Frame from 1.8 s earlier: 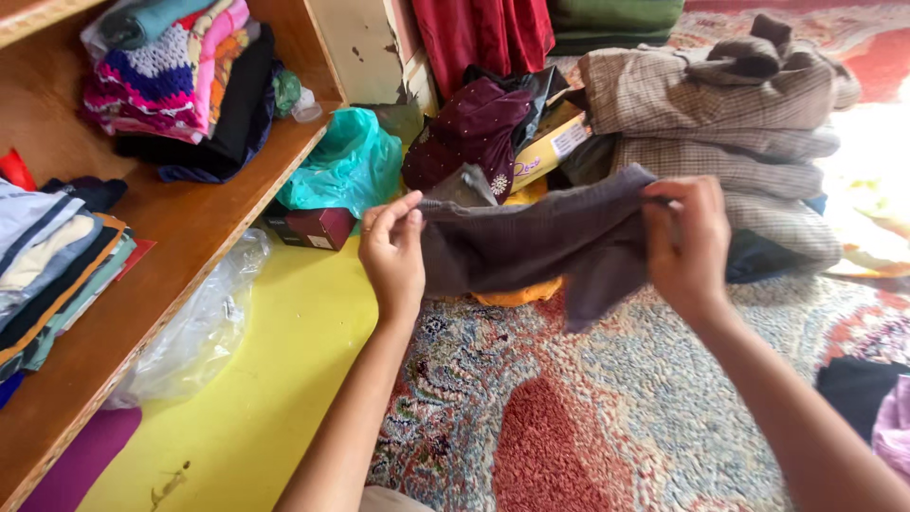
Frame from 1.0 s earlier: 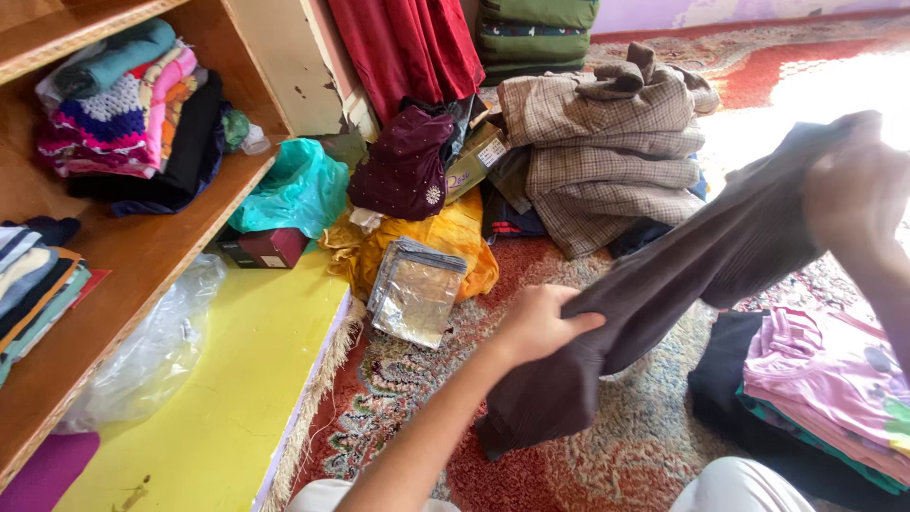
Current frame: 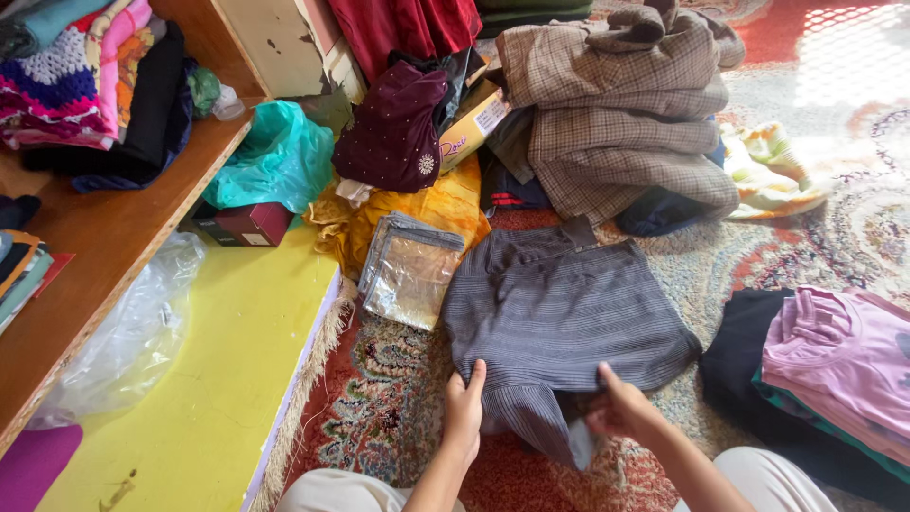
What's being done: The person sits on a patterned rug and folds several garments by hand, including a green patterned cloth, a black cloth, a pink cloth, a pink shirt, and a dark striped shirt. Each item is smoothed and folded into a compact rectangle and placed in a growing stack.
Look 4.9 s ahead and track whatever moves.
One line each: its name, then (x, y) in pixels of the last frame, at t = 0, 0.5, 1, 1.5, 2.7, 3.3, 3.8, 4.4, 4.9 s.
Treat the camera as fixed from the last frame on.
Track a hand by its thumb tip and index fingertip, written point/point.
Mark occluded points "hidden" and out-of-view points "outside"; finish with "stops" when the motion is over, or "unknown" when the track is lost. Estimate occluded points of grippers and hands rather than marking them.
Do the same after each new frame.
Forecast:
dark gray striped shirt: (569, 327) (564, 331) (560, 350) (556, 339) (564, 335) (554, 340) stops
left hand: (479, 362)/(484, 379) (462, 380)/(466, 383) (432, 409)/(426, 424) (436, 373)/(437, 376) (449, 377)/(451, 372) (453, 370)/(453, 374) (456, 379)/(453, 374) (438, 391)/(438, 384) (456, 303)/(444, 288)
right hand: (602, 369)/(596, 406) (693, 342)/(687, 348) (727, 372)/(732, 400) (690, 346)/(681, 356) (551, 398)/(542, 394) (580, 285)/(571, 273) (655, 356)/(661, 337) (658, 354)/(672, 337) (616, 288)/(615, 279)

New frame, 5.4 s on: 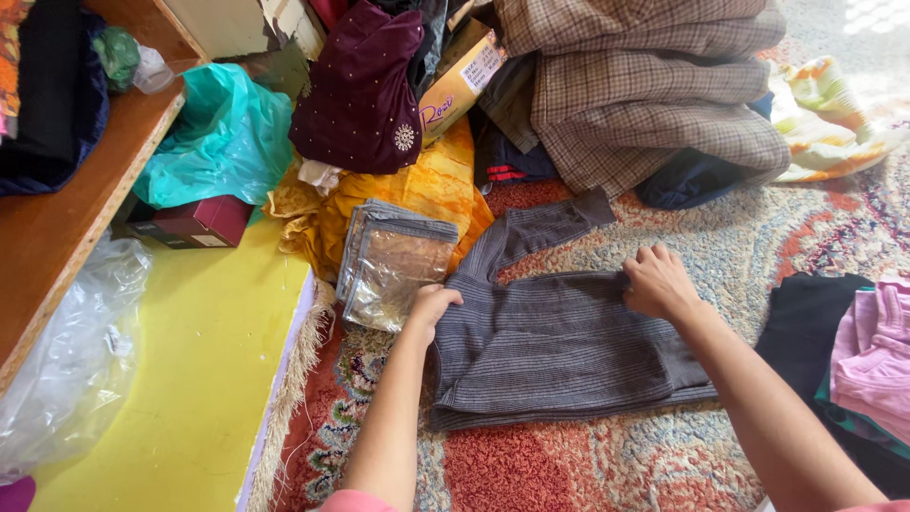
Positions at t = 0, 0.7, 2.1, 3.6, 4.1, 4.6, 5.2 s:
dark gray striped shirt: (562, 344) (582, 365) (577, 367) (584, 384) (594, 396) (572, 378) (577, 376)
left hand: (460, 300)/(458, 299) (434, 330)/(436, 325) (488, 307)/(494, 301) (569, 434)/(577, 412) (464, 384)/(473, 378) (433, 386)/(426, 359) (431, 367)/(429, 359)
right hand: (631, 293)/(632, 268) (701, 327)/(706, 314) (637, 350)/(669, 322) (580, 334)/(586, 327) (474, 430)/(475, 391) (660, 355)/(666, 341) (713, 342)/(717, 336)

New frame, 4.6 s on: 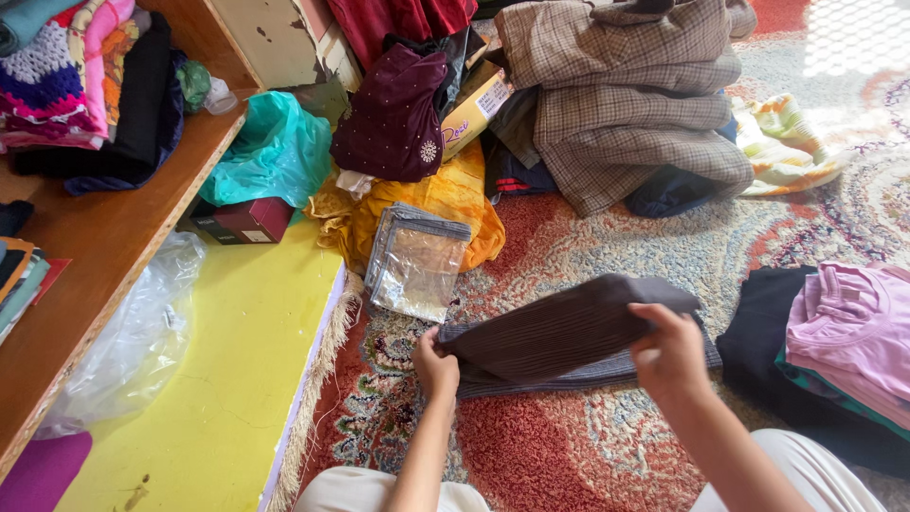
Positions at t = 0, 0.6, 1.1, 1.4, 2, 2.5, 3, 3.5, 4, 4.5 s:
dark gray striped shirt: (569, 341) (575, 352) (574, 347) (575, 347) (575, 348) (575, 348) (536, 346) (521, 344) (495, 353) (497, 352)
left hand: (450, 358)/(444, 335) (448, 344)/(447, 337) (469, 330)/(469, 320) (552, 365)/(524, 330) (562, 371)/(528, 331) (556, 369)/(532, 330) (571, 339)/(588, 337) (499, 347)/(495, 338) (444, 359)/(445, 356) (465, 356)/(453, 346)
right hand: (637, 311)/(642, 302) (692, 324)/(696, 320) (667, 325)/(674, 309) (648, 333)/(666, 310) (671, 331)/(709, 335) (676, 320)/(673, 326) (592, 330)/(604, 320) (538, 370)/(531, 361) (571, 352)/(566, 348) (538, 351)/(551, 347)

